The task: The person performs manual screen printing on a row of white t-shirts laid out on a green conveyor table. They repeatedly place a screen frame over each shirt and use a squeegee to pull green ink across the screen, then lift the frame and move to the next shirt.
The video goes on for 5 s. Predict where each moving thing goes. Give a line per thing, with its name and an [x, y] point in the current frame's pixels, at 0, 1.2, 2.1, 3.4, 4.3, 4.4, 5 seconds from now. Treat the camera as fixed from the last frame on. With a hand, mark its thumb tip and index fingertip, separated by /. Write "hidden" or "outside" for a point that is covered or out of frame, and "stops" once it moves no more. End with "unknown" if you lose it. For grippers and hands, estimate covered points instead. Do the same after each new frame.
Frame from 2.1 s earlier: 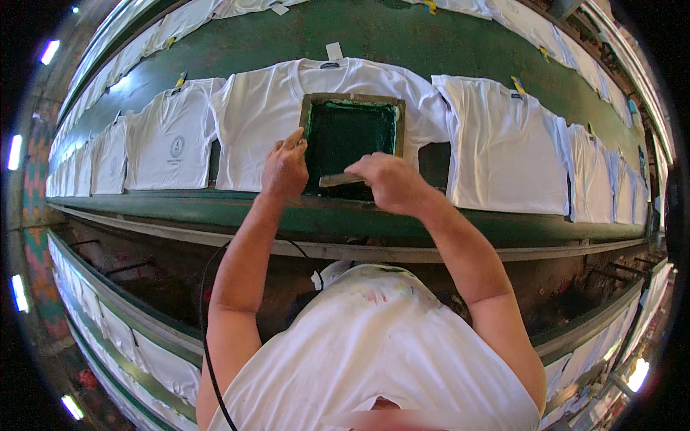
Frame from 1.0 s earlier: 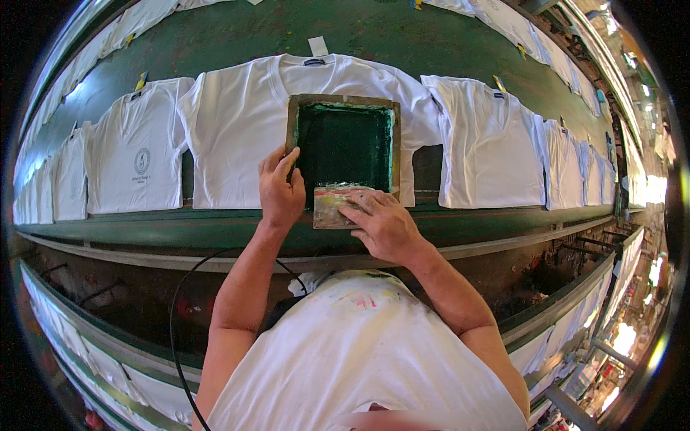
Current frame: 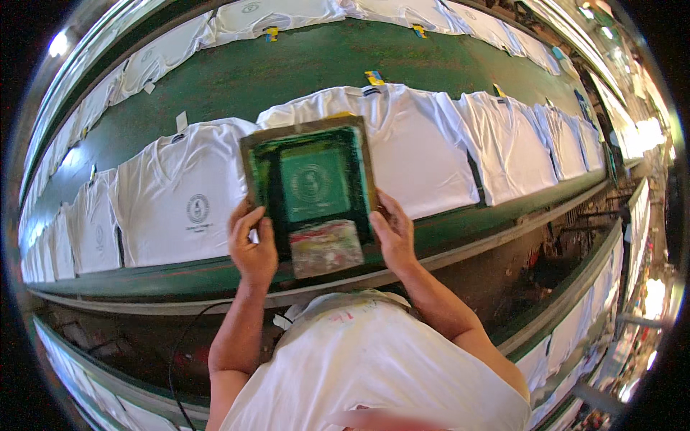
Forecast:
wooden screen printing frame with green mesh: [313, 192] [413, 174] [409, 170] [420, 173] [413, 175] [410, 171] [402, 173]
paint-stained squeegee: [326, 249] [424, 220] [420, 220] [451, 146] [423, 205] [423, 204] [413, 180]
left hand: [264, 221]/[261, 210] [378, 197]/[378, 189] [374, 197]/[371, 190] [387, 142]/[388, 132] [368, 166]/[384, 130] [367, 166]/[383, 129] [357, 162]/[376, 127]
right hand: [371, 215]/[375, 192] [454, 199]/[457, 180] [449, 198]/[454, 176] [453, 159]/[460, 149] [439, 211]/[425, 201] [441, 211]/[427, 202] [433, 188]/[416, 176]

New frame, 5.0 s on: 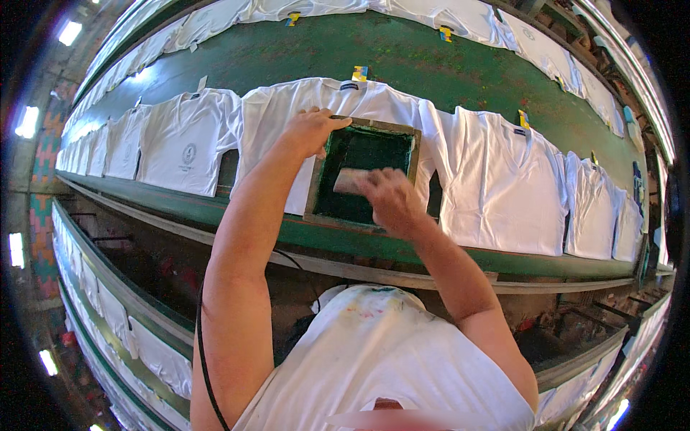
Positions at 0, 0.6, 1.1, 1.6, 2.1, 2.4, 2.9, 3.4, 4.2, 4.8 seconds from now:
wooden screen printing frame with green mesh: [363, 173] [367, 174] [371, 171] [373, 170] [369, 167] [371, 170] [521, 215] [546, 226] [525, 209] [521, 208]
paint-stained squeegee: [359, 182] [376, 142] [361, 200] [361, 216] [360, 221] [358, 226] [502, 261] [535, 269] [518, 251] [514, 251]
left hand: [320, 151]/[349, 122] [325, 152]/[353, 121] [326, 152]/[342, 114] [333, 169]/[331, 150] [324, 177]/[332, 164] [321, 181]/[328, 170] [488, 215]/[494, 203] [522, 234]/[530, 223] [495, 218]/[498, 208] [490, 218]/[492, 208]
right hand: [378, 198]/[358, 179] [393, 149]/[374, 135] [377, 212]/[357, 195] [366, 240]/[356, 212] [398, 213]/[414, 188] [416, 206]/[422, 186] [543, 246]/[546, 231] [566, 255]/[566, 242] [545, 238]/[546, 225] [540, 241]/[546, 223]

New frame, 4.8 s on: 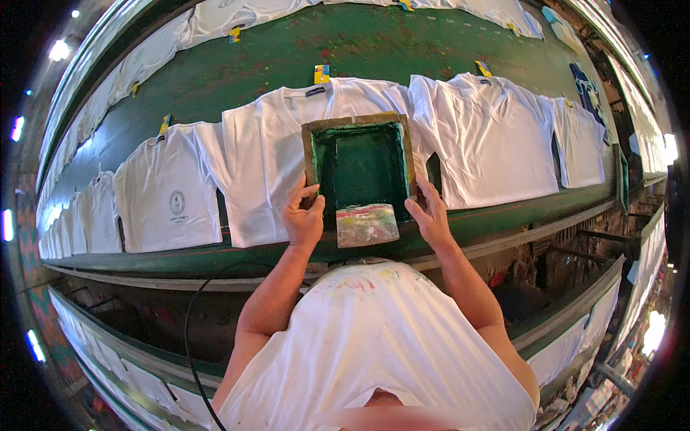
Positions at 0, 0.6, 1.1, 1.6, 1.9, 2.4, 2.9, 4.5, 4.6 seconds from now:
paint-stained squeegee: [367, 225] [365, 224] [362, 216] [361, 144] [362, 146] [364, 219] [360, 146] [363, 228] [362, 232]
right hand: [406, 203]/[416, 177] [410, 198]/[416, 176] [379, 231]/[365, 216] [380, 148]/[365, 139] [381, 151]/[362, 142] [384, 227]/[363, 215] [382, 152]/[361, 142] [374, 239]/[356, 218] [371, 238]/[354, 215]

